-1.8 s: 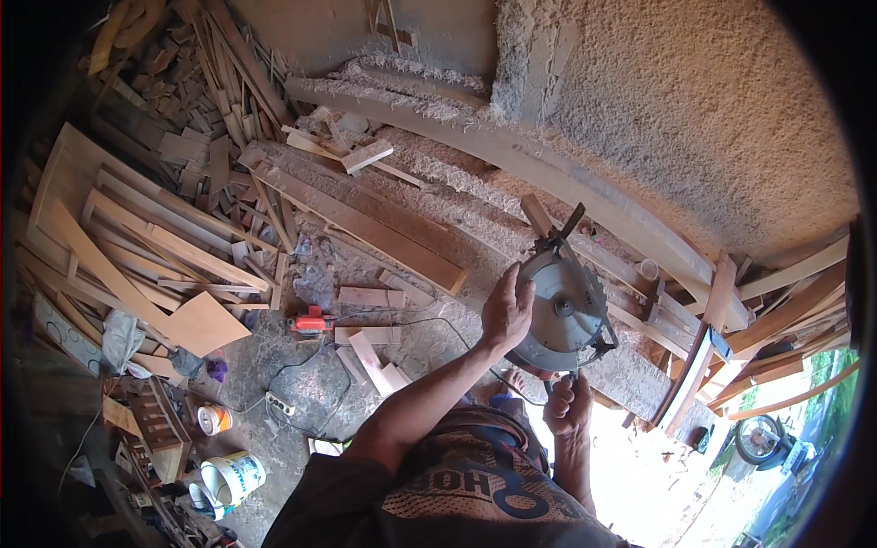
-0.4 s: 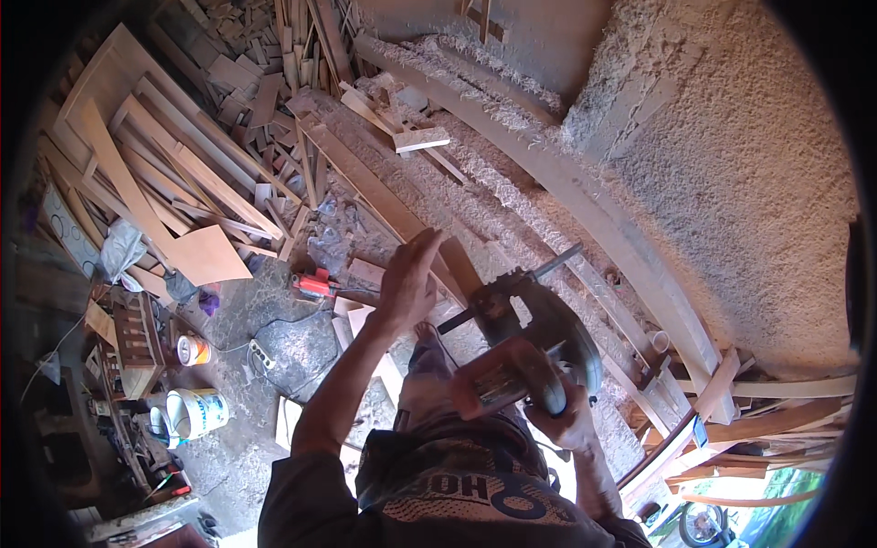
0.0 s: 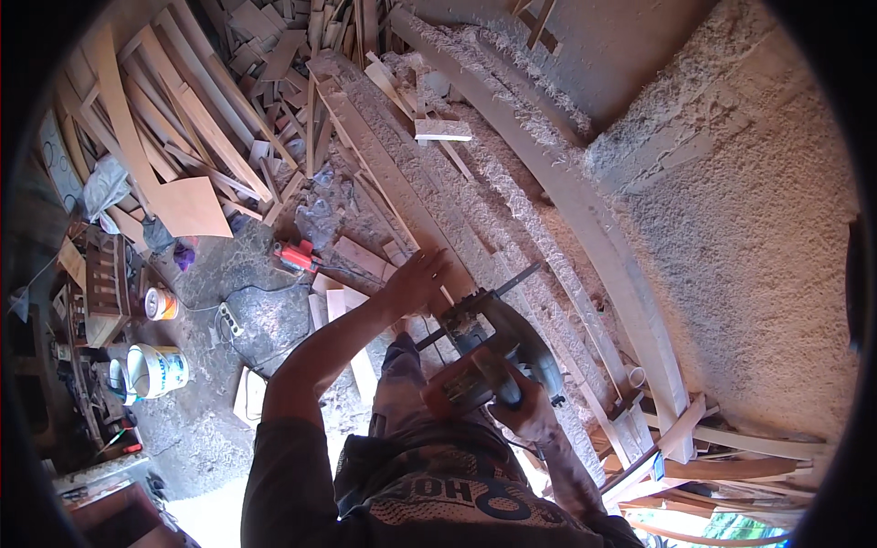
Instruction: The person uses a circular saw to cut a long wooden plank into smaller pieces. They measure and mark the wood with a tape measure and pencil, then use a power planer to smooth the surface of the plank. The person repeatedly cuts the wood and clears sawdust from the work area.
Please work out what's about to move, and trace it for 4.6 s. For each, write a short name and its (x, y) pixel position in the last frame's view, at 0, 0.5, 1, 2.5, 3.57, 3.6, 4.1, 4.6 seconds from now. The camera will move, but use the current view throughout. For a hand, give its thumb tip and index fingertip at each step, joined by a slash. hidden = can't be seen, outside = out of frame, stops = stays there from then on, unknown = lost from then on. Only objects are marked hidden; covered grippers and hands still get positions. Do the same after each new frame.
circular saw with guide fence: (491, 356) (489, 352) (488, 351) (446, 286) (420, 239) (419, 239) (398, 205) (374, 169)
left hand: (432, 286)/(448, 265) (436, 288)/(449, 262) (431, 291)/(450, 261) (392, 246)/(383, 224) (339, 250)/(360, 255) (338, 249)/(358, 255) (329, 222)/(344, 226) (313, 186)/(328, 189)
right hand: (495, 407)/(502, 356) (487, 397)/(497, 370) (483, 394)/(494, 359) (440, 320)/(448, 294) (395, 257)/(394, 235) (393, 255)/(393, 233) (373, 220)/(378, 196) (354, 179)/(361, 165)

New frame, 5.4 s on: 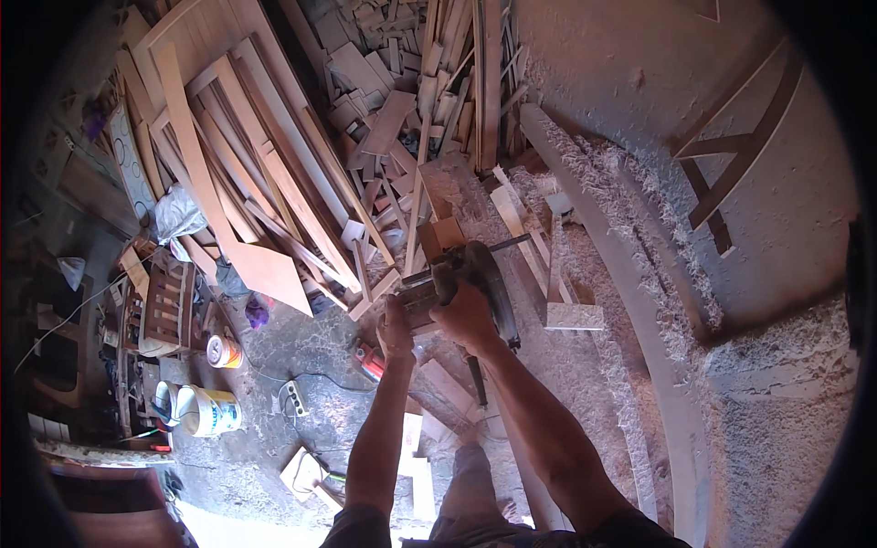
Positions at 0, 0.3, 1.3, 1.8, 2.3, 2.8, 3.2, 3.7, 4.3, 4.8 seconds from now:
circular saw with guide fence: (459, 290) (444, 249) (437, 209) (473, 433) outside outside outside outside (336, 547) (334, 547)
left hand: (387, 297)/(407, 306) (381, 259)/(401, 267) (374, 227)/(384, 227) (433, 482)/(409, 449) outside outside outside outside stops
right hand: (437, 307)/(447, 290) (424, 262)/(433, 247) (429, 242)/(440, 220) (474, 490)/(480, 460) outside outside outside outside/(338, 547) (377, 543)/(372, 538) outside/(385, 544)

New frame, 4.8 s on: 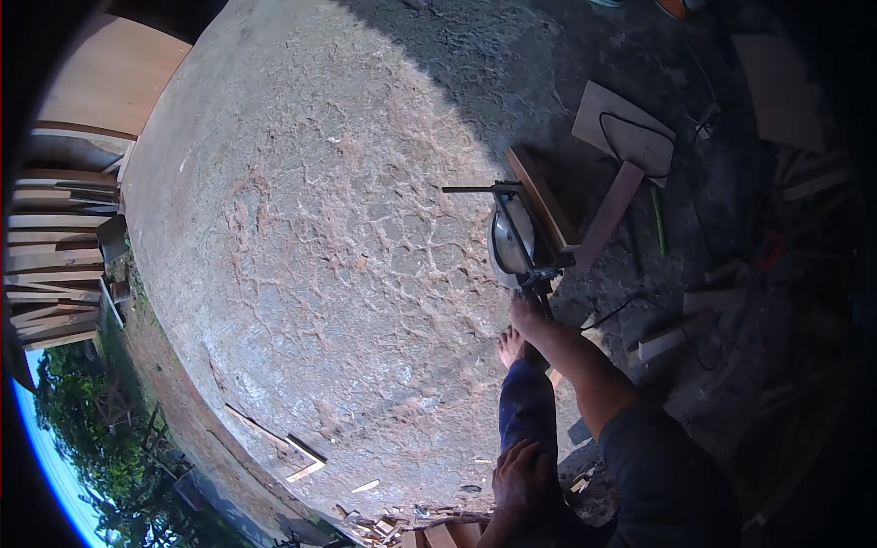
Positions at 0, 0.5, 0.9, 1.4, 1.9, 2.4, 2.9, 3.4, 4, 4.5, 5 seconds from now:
circular saw with guide fence: (523, 233) (552, 224) stops
thin wooden offcut strip: hidden hidden (800, 436) (800, 436) (805, 434) (781, 513) (778, 504) (775, 519) (776, 523) (779, 513) hidden
left hand: (543, 457)/(536, 445) (554, 439)/(538, 436) (674, 406)/(666, 390) (779, 467)/(787, 442) (786, 457)/(806, 426) (790, 469)/(798, 436) (780, 466)/(797, 433) (776, 477)/(800, 454) (753, 511)/(772, 494) (763, 429)/(767, 404) (698, 414)/(684, 398)
right hand: (514, 312)/(514, 298) (566, 425)/(563, 409) (770, 463)/(781, 456) (761, 493)/(763, 495) (754, 492)/(752, 493) (730, 543)/(733, 547) (730, 516)/(732, 516) (714, 545)/(715, 547) (727, 528)/(733, 527) (726, 525)/(732, 534) outside

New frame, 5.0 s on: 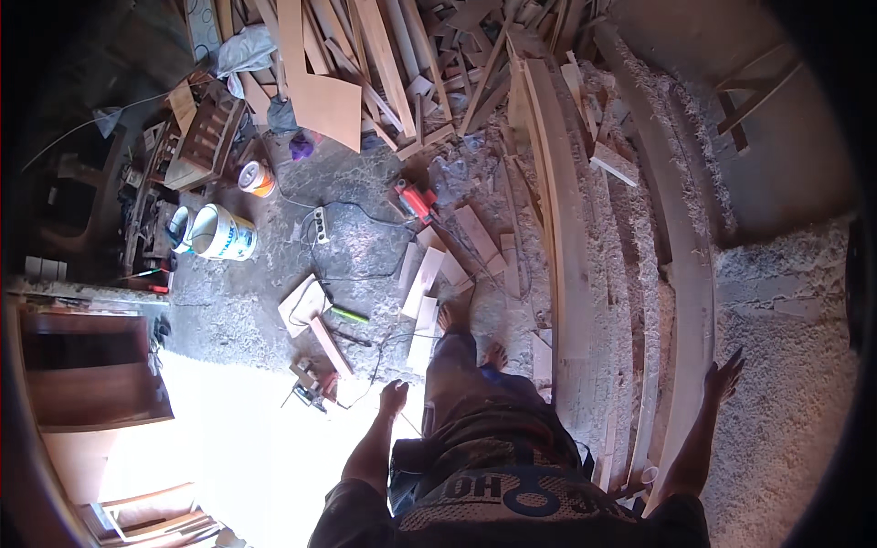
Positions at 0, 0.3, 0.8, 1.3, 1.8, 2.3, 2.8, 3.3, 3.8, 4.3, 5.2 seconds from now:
red power planer: (414, 200) (414, 200) (414, 200) (412, 194) (422, 206) (548, 285) (601, 388) (589, 373) (592, 365) (594, 323) (596, 247)
left hand: (408, 381)/(403, 379) (419, 363)/(417, 359) (462, 340)/(458, 331) (451, 298)/(449, 297) (451, 309)/(448, 310) (448, 293)/(448, 289) (578, 329)/(542, 308) (588, 341)/(535, 314) (596, 336)/(544, 295) (592, 283)/(533, 261) (541, 406)/(542, 399)
right hand: (719, 364)/(744, 349) (634, 280)/(650, 255) (452, 255)/(455, 245) (424, 203)/(429, 187) (426, 204)/(427, 203) (532, 333)/(544, 315) (604, 412)/(587, 410) (594, 394)/(596, 369) (589, 384)/(593, 363) (596, 331)/(590, 327) (589, 238)/(585, 235)

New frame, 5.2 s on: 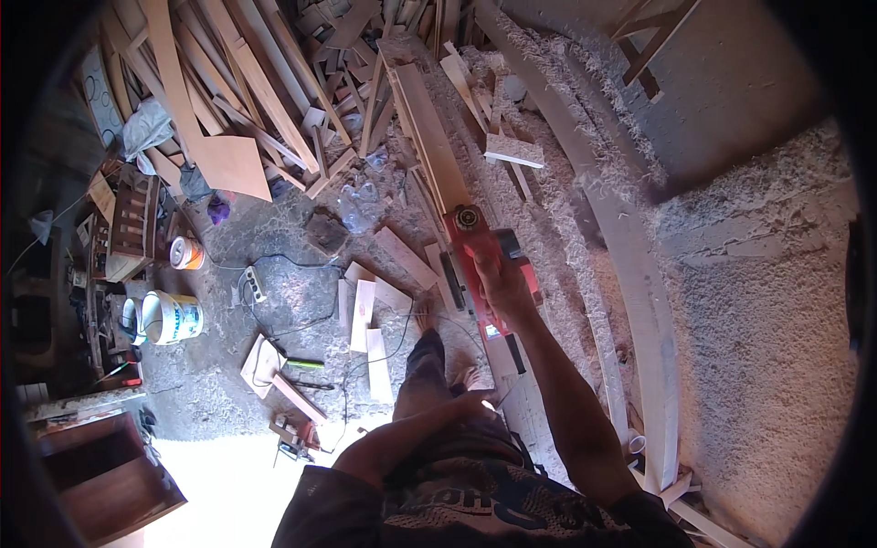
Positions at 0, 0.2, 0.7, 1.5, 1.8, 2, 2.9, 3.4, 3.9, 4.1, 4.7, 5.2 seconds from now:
red power planer: (485, 267) (476, 241) (456, 186) (427, 114) (419, 93) (413, 82) (441, 145) (519, 380) (515, 386) (515, 384) (507, 355) (497, 313)
left hand: (494, 415)/(495, 406) (492, 406)/(488, 402) (479, 316)/(449, 313) (500, 310)/(479, 296) (501, 321)/(479, 299) (501, 326)/(487, 301) (455, 307)/(450, 300) (494, 336)/(471, 317) (509, 346)/(451, 324) (507, 343)/(449, 326) (495, 307)/(432, 296) (482, 255)/(420, 251)
right hand: (478, 257)/(479, 250) (467, 224)/(470, 232) (448, 163)/(447, 180) (419, 89)/(424, 115) (409, 68)/(414, 92) (404, 56)/(405, 76) (435, 107)/(434, 132) (524, 393)/(526, 375) (520, 408)/(517, 396) (518, 412)/(517, 401) (512, 370)/(509, 369) (491, 322)/(494, 317)

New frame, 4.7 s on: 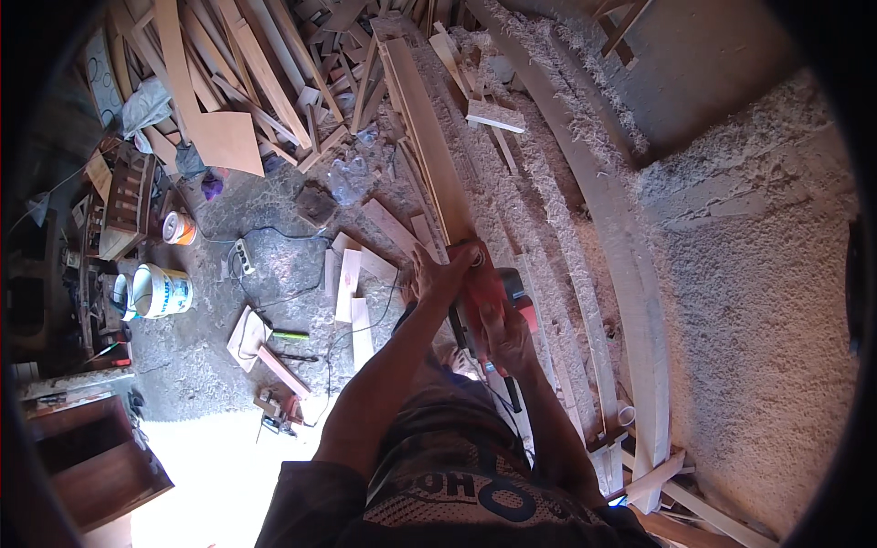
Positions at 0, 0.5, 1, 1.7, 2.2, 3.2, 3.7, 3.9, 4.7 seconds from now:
red power planer: (485, 299) (475, 258) (463, 225) (448, 177) (438, 143) (416, 85) (405, 58) (401, 51) (390, 24)
left hand: (473, 252)/(413, 247) (460, 202)/(402, 204) (465, 332)/(468, 325) (437, 301)/(426, 299) (468, 252)/(444, 236) (470, 211)/(442, 201) (474, 225)/(432, 208) stops
right hand: (487, 304)/(486, 311) (467, 259)/(472, 260) (460, 222)/(458, 207) (440, 157)/(444, 182) (432, 121)/(433, 145) (408, 67)/(414, 87) (397, 39)/(398, 58) (392, 30)/(394, 48) (379, 7)/(379, 13)

